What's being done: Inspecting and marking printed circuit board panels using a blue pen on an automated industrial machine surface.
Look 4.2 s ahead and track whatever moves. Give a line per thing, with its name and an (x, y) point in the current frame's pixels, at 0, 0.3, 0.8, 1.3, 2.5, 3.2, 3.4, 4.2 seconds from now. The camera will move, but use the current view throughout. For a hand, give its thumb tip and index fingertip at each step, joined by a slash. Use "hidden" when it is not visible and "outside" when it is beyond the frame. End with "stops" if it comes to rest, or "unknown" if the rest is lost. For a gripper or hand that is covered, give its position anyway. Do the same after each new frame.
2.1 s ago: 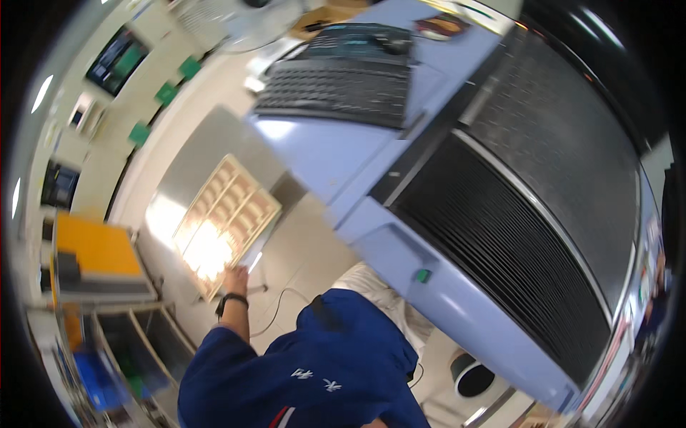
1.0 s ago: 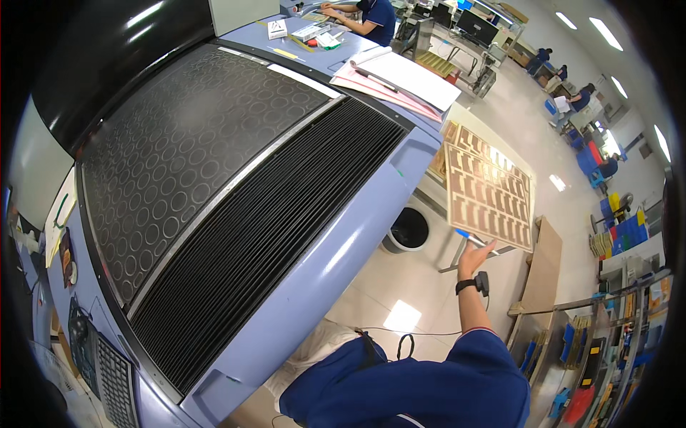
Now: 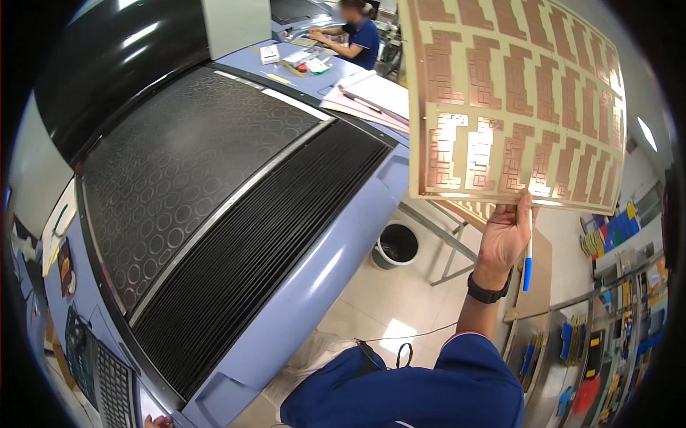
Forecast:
white pen with blue cap: (528, 251) (444, 240) (398, 224) outside (271, 284) (208, 246) (202, 245) (241, 348)
copper circuit board panel: (525, 102) (407, 64) (298, 14) (102, 94) (118, 353) (127, 263) (124, 265) (96, 251)
left hand: (149, 424)/(154, 417) (151, 423)/(153, 417) (154, 423)/(158, 419) (160, 422)/(164, 417) (188, 390)/(178, 365) (134, 403)/(124, 404) (135, 410)/(124, 412) (173, 306)/(163, 290)
right hand: (530, 198)/(532, 183) (424, 182)/(422, 164) (366, 167)/(353, 157) outside (258, 288)/(220, 277) (189, 262)/(177, 242) (187, 263)/(173, 242) (216, 374)/(182, 342)

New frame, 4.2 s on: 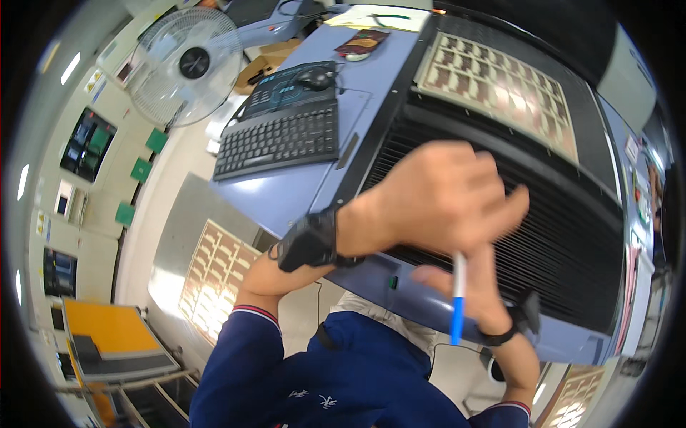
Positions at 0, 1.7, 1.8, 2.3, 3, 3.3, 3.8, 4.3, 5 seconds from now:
white pen with blue cap: (459, 291) (550, 210) (554, 210) (598, 181) (565, 172) (497, 223) (508, 224) (511, 246) (509, 247)
left hand: (487, 208)/(507, 195) (470, 204)/(480, 193) (471, 209)/(483, 196) (583, 277)/(580, 238) (485, 215)/(479, 200) (452, 157)/(443, 156) (463, 192)/(458, 188) (461, 213)/(472, 201) (460, 210)/(455, 206)
right hand: (415, 270)/(429, 218) (543, 168)/(564, 149) (546, 166)/(569, 146) unknown

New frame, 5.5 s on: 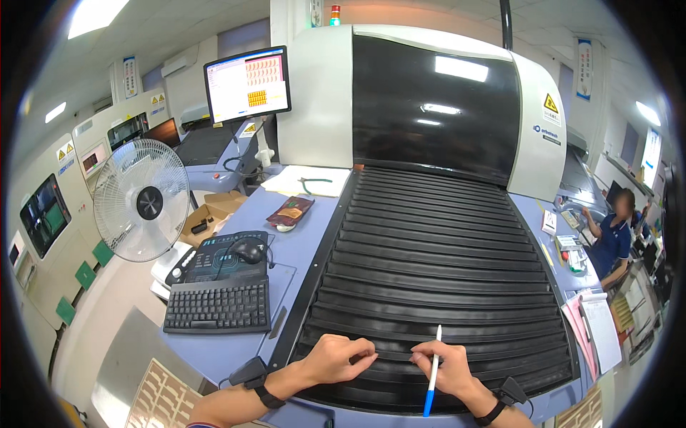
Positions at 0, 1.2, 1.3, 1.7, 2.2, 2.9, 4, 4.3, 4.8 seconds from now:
white pen with blue cap: (433, 371) (447, 365) (443, 368) (460, 345) (465, 332) (480, 313) (488, 398) (469, 392) (463, 400)
copper circuit board panel: hidden hidden hidden hidden hidden (389, 260) (284, 344) (315, 352) (319, 353)
left hand: (373, 356)/(368, 353) (373, 353)/(367, 351) (373, 352)/(368, 351) (373, 349)/(367, 348) (371, 343)/(366, 340) (342, 311)/(322, 278) (251, 419)/(234, 398) (232, 410)/(216, 381) (230, 410)/(214, 382)
right hand: (413, 356)/(414, 350) (449, 357)/(446, 356) (448, 359)/(443, 358) (456, 328)/(461, 319) (462, 326)/(469, 314) (479, 305)/(483, 296) (470, 392)/(456, 385) (427, 390)/(429, 390) (421, 396)/(424, 396)

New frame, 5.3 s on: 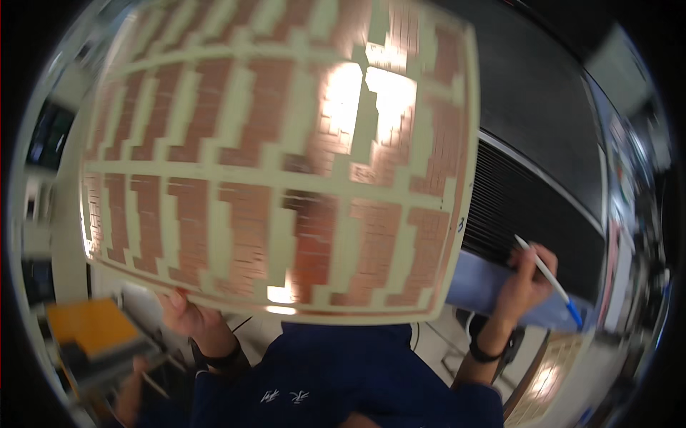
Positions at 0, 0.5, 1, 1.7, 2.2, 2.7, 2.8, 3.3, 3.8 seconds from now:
white pen with blue cap: (550, 279) (552, 279) (561, 380) (503, 371) outside outside (544, 426) (552, 347) (596, 251)
copper circuit board panel: (279, 144) (173, 265) (188, 253) hidden hidden hidden hidden hidden hidden
copper circuit board panel: (547, 380) (547, 380) (547, 380) (556, 377) (565, 388) hidden hidden hidden hidden
left hand: (174, 300)/(166, 273) (191, 305)/(191, 299) (212, 292)/(217, 292) (199, 208)/(205, 207) (242, 167)/(246, 166) (258, 181)/(265, 169) (261, 180)/(267, 170) (259, 183)/(264, 175) (252, 183)/(262, 177)
right hand: (528, 246)/(529, 245) (534, 246)/(532, 244) (564, 354)/(566, 352) (511, 374)/(519, 381) (532, 415)/(533, 413) (570, 415)/(583, 410) (583, 397)/(594, 391) (591, 291)/(595, 267) (632, 179)/(634, 177)

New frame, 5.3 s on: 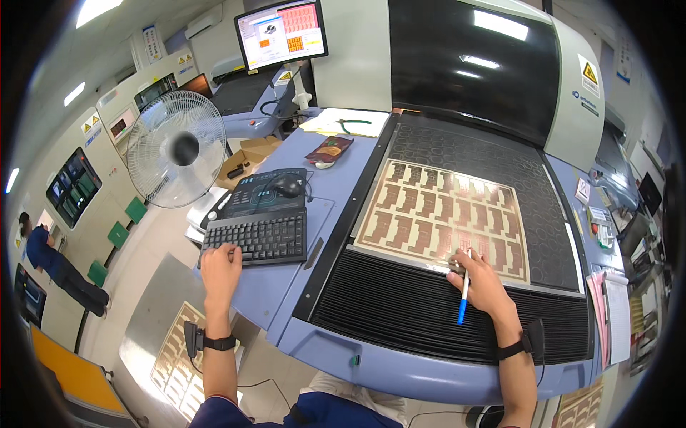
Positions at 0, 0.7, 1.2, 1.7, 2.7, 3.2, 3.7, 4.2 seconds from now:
white pen with blue cap: (465, 289) (476, 288) (475, 297) (471, 302) (446, 334) (451, 339) stops
copper circuit board panel: (445, 216) (449, 159) hidden hidden hidden hidden hidden hidden
right hand: (450, 275)/(456, 259) (465, 263)/(467, 255) (465, 269)/(467, 261) (458, 277)/(461, 268) (425, 312)/(426, 298) (428, 318)/(427, 305) stops

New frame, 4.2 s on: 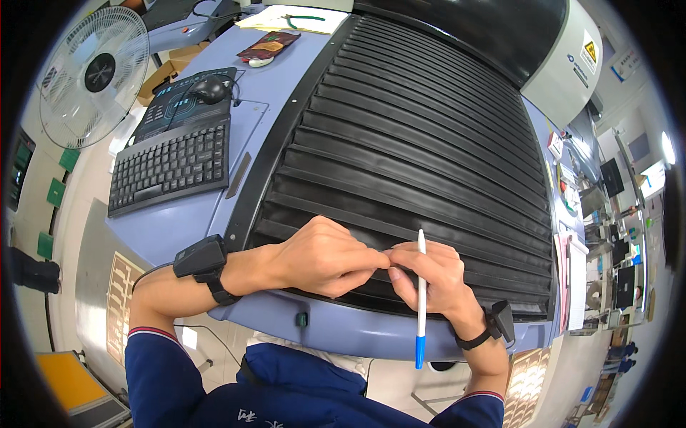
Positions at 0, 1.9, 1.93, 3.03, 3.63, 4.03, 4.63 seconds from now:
white pen with blue cap: (421, 300) (442, 279) (445, 276) (444, 284) (453, 272) (451, 269) (506, 229)
left hand: (368, 265)/(381, 264) (389, 252)/(395, 255) (390, 252)/(396, 254) (392, 270)/(389, 266) (393, 278)/(376, 274) (389, 234)/(378, 227) (341, 150)/(334, 140)
right hand: (392, 268)/(390, 257) (419, 242)/(418, 239) (420, 241)/(419, 238) (410, 248)/(410, 243) (421, 229)/(414, 224) (420, 228)/(416, 223) (495, 184)/(491, 180)

